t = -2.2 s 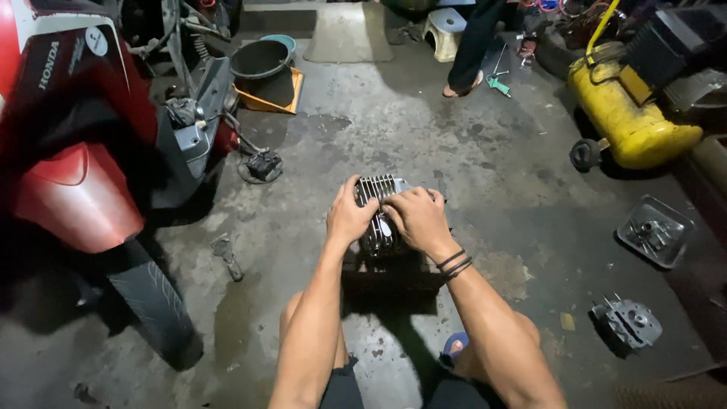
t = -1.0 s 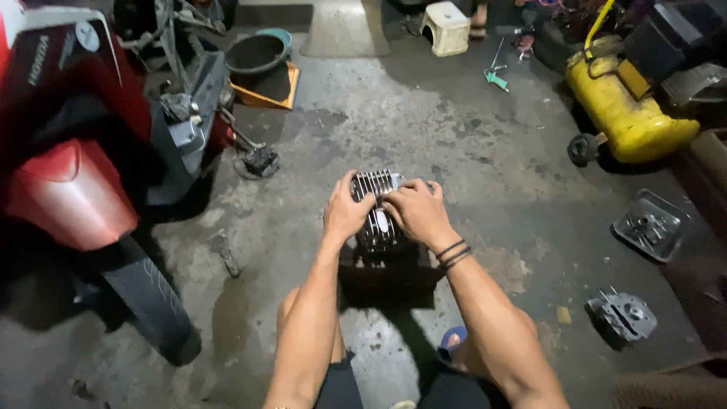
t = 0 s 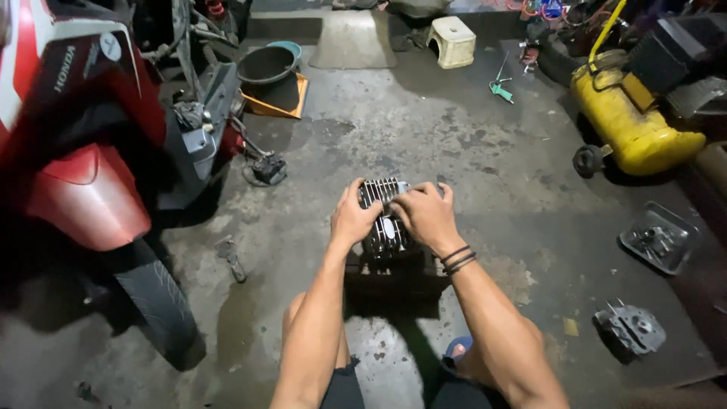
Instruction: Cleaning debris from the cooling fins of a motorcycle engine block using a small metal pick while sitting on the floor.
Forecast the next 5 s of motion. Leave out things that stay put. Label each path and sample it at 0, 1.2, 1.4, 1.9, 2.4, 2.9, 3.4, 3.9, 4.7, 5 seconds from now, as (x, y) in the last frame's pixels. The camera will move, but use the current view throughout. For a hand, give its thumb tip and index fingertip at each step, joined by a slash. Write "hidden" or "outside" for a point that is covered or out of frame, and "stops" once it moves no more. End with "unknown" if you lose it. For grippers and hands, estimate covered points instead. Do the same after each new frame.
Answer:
small metal pick: hidden (433, 187) (431, 189) (402, 197) (396, 206) (395, 203) (393, 206) (392, 207) (454, 218) (451, 216)
right hand: (394, 207)/(394, 202) (450, 180)/(444, 178) (444, 177)/(436, 179) (411, 198)/(410, 192) (399, 216)/(400, 215) (397, 209)/(395, 210) (402, 212)/(399, 214) (402, 214)/(402, 216) (466, 219)/(466, 215) (462, 214)/(464, 209)

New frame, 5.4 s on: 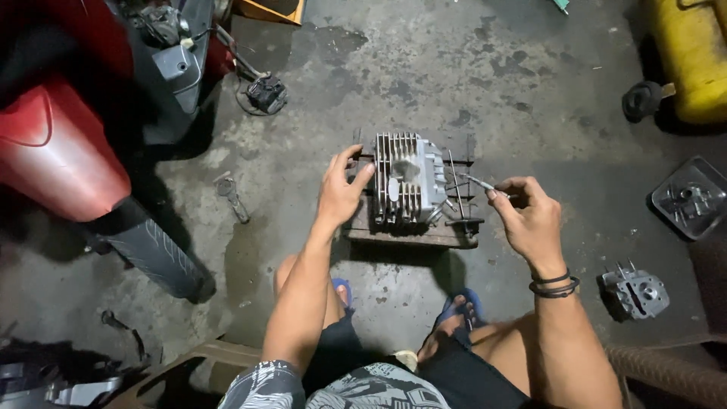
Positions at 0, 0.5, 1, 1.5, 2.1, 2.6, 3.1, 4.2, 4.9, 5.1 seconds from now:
small metal pick: (482, 184) (482, 190) (487, 189) (481, 195) (474, 181) (451, 167) hidden hidden hidden hidden
T-handle metal tool: (459, 200) (459, 200) (459, 200) (459, 200) (459, 200) (459, 200) (459, 200) (459, 200) (471, 182) (485, 174)
left hand: (373, 167)/(360, 146) (383, 175)/(373, 154) (386, 180)/(374, 156) (385, 174)/(373, 154) (382, 172)/(372, 155) (378, 169)/(368, 154) stops
right hand: (496, 193)/(503, 186) (486, 195)/(489, 185) (492, 191)/(495, 182) (490, 192)/(490, 185) (484, 187)/(492, 181) (448, 173)/(454, 172) (462, 175)/(468, 176) (460, 180)/(463, 178) (466, 188)/(476, 196) (482, 176)/(485, 173)

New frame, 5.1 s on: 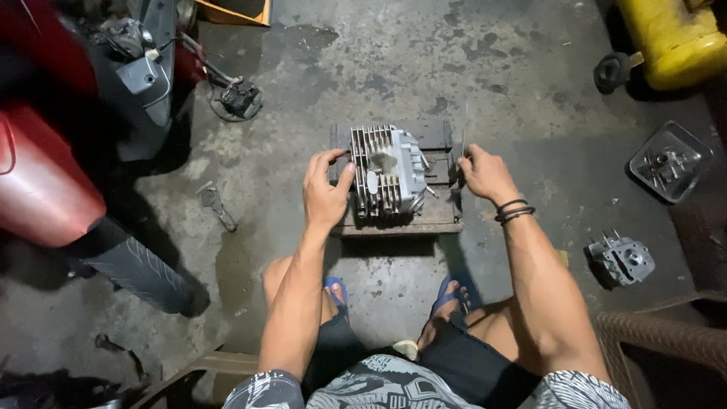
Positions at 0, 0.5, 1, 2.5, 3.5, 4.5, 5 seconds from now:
T-handle metal tool: (463, 159) (494, 167) (437, 203) (407, 217) (400, 221) (427, 204) (421, 199)
left hand: (353, 165)/(343, 152) (353, 165)/(345, 152) (364, 172)/(350, 154) stops
right hand: (461, 161)/(464, 158) (479, 147)/(481, 130) (416, 194)/(419, 205) (403, 200)/(403, 200) (401, 203)/(401, 201) (406, 195)/(405, 196) (408, 194)/(411, 197)

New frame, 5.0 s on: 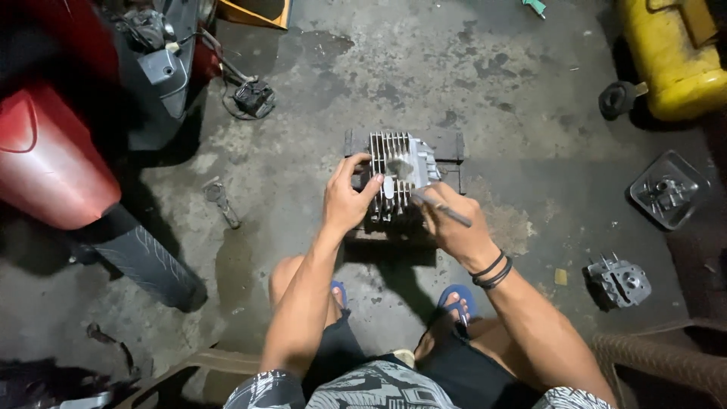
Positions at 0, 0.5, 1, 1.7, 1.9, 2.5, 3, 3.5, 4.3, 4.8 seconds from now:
T-handle metal tool: (438, 206) (427, 219) (436, 200) (423, 227) (411, 225) (423, 223) (419, 212) (414, 215) (432, 219) (439, 209)
right hand: (424, 201)/(426, 204) (419, 203)/(418, 203) (424, 201)/(424, 199) (409, 220)/(416, 202) (414, 206)/(411, 202) (416, 205)/(411, 199) (419, 206)/(416, 204) (414, 207)/(415, 205) (420, 204)/(416, 200) (421, 202)/(418, 199)

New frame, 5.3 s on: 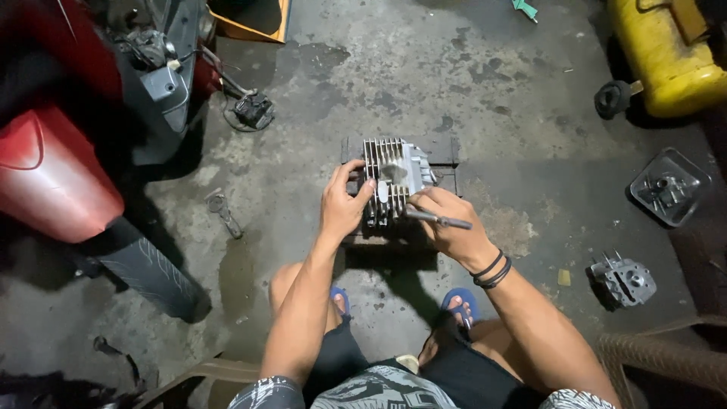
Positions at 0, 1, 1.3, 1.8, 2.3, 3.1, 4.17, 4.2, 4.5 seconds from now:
T-handle metal tool: (437, 218) (427, 232) (424, 227) (412, 231) (411, 228) (410, 232) (426, 217) (430, 214) (447, 197)

